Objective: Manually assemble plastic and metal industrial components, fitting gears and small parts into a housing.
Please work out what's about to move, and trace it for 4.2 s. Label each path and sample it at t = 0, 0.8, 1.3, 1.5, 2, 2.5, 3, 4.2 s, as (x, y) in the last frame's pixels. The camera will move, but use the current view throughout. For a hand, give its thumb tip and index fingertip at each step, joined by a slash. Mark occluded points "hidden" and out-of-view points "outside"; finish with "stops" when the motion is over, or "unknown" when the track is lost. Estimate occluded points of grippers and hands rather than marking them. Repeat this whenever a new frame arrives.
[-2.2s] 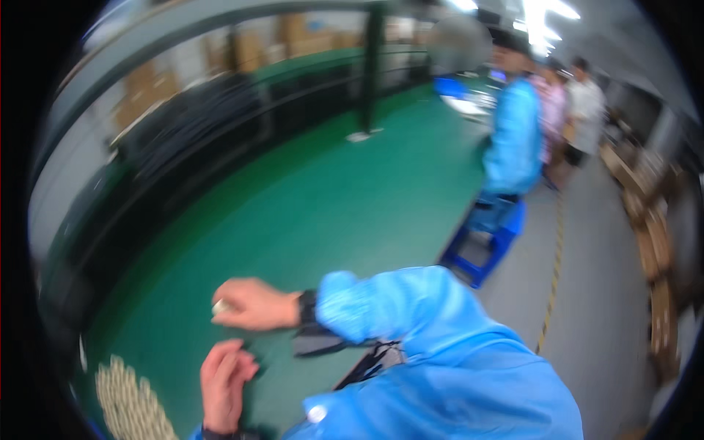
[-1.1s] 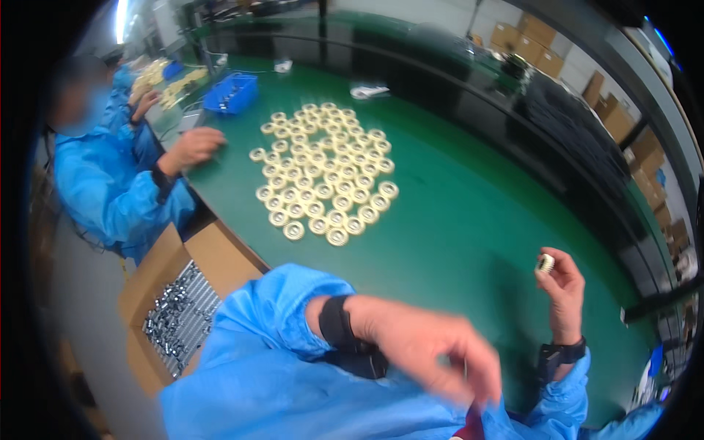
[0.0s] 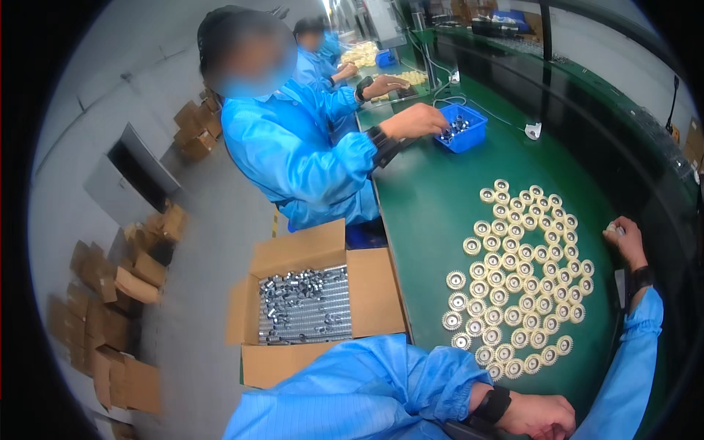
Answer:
white plastic housing with wires: (612, 232) (607, 423) hidden hidden outside outside outside hidden
cream plastic gear: (619, 230) (615, 414) outside hidden outside outside outside hidden
left hand: (575, 427)/(571, 436) (590, 419)/(618, 385) outside outside outside outside outside outside
right hand: (608, 234)/(617, 228) (616, 417)/(613, 397) outside outside outside outside outside (663, 364)/(676, 346)

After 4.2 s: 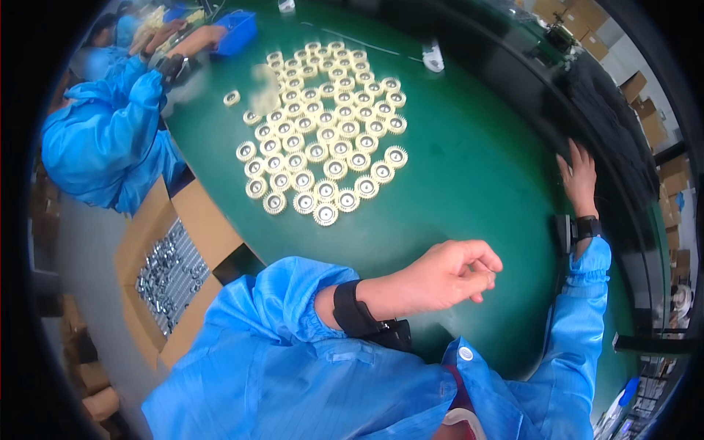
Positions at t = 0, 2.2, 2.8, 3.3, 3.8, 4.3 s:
white plastic housing with wires: (432, 57) (522, 308) (530, 336) (502, 328) (518, 285) (544, 315)
cream plastic gear: (396, 156) hidden (537, 241) (531, 239) (535, 244) (523, 262)
left hand: (490, 278)/(498, 272) (510, 302)/(533, 263) (516, 326)/(531, 275) (516, 300)/(525, 263) (494, 236)/(506, 222) (489, 241)/(510, 227)
right hand: (556, 160)/(563, 141) (534, 248)/(507, 257) (527, 244)/(525, 226) (532, 244)/(530, 209) (541, 251)/(530, 212) (519, 270)/(521, 236)

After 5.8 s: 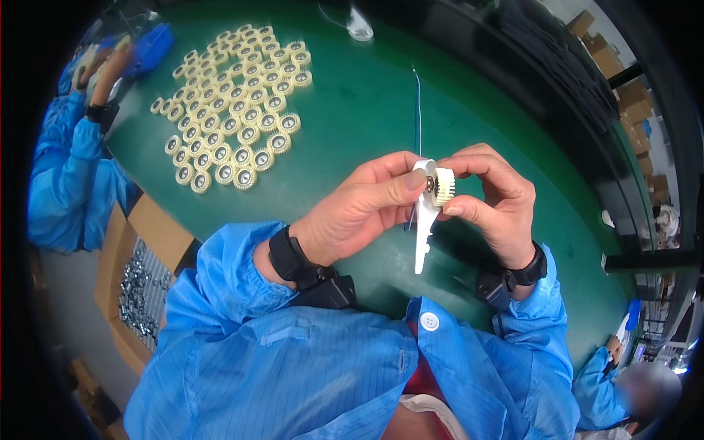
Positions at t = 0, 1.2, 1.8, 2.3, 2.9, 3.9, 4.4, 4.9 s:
white plastic housing with wires: (426, 203) (513, 76) (533, 79) stops
white plastic housing with wires: (359, 26) (359, 26) (394, 44) (362, 249) (286, 217) (180, 303) (428, 167) (386, 181)
cream plastic gear: (303, 78) (303, 78) (303, 78) (303, 78) (303, 78) (377, 117) (443, 161) (429, 167)
left hand: (416, 171)/(443, 165) (425, 192)/(434, 174) (416, 175)/(410, 104) (447, 217)/(460, 164) (392, 204)/(462, 228) (396, 151)/(449, 148) (395, 140)/(434, 150) (403, 147)/(437, 158)
right hand: (441, 208)/(445, 168) (510, 95)/(509, 65) (414, 67)/(413, 54) (475, 166)/(446, 136) (327, 92)/(314, 67) (451, 172)/(429, 148) (448, 180)/(443, 135) (438, 186)/(435, 151)

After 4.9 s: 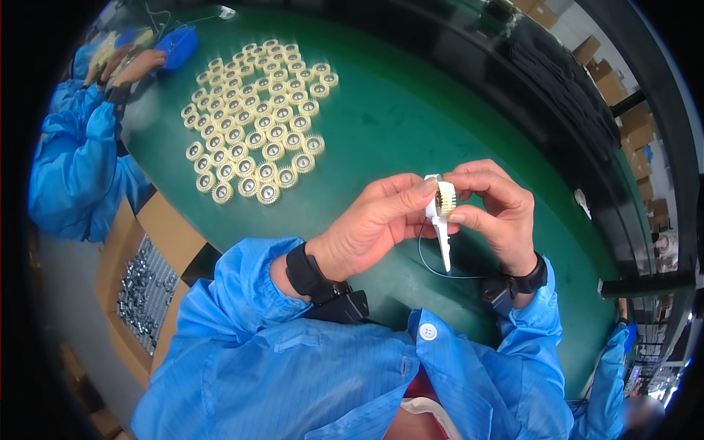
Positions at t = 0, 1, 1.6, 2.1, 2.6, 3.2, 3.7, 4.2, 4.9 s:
white plastic housing with wires: (438, 214) (502, 99) (548, 112) (548, 112) (548, 112) (548, 112) (548, 112) (548, 112) hidden
white plastic housing with wires: (227, 12) (227, 12) (227, 12) (227, 12) (227, 12) (227, 12) (282, 7) (311, 7) (314, 23)
left hand: (424, 177)/(452, 188) (432, 212)/(435, 194) (439, 224)/(446, 221) (456, 242)/(458, 244) (452, 247)/(456, 237) (423, 224)/(429, 230) (418, 236)/(426, 227) (417, 223)/(422, 229) (407, 200)/(414, 194)
right hand: (452, 214)/(451, 183) (516, 131)/(510, 103) (555, 180)/(552, 160) (392, 168)/(381, 141) (376, 125)/(369, 116) (330, 47)/(326, 38) (306, 47)/(301, 36) (350, 48)/(350, 47) (380, 47)/(376, 30)

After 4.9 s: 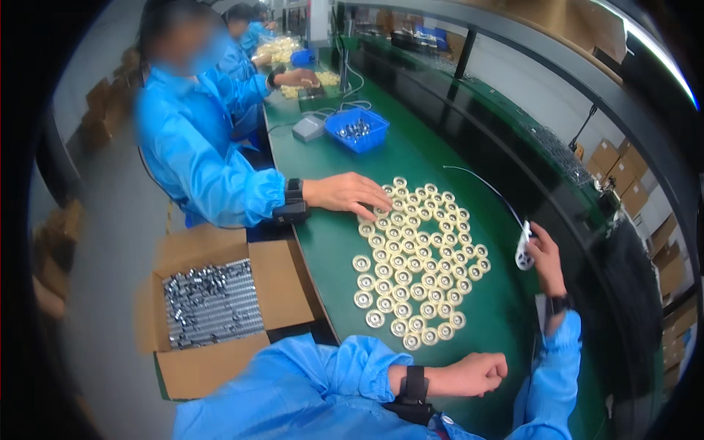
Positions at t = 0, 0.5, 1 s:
white plastic housing with wires: (525, 250) (504, 413) outside
left hand: (498, 378)/(502, 375) (501, 407)/(523, 401) outside
right hand: (527, 244)/(529, 224) (524, 381)/(512, 373) (518, 403)/(509, 390)

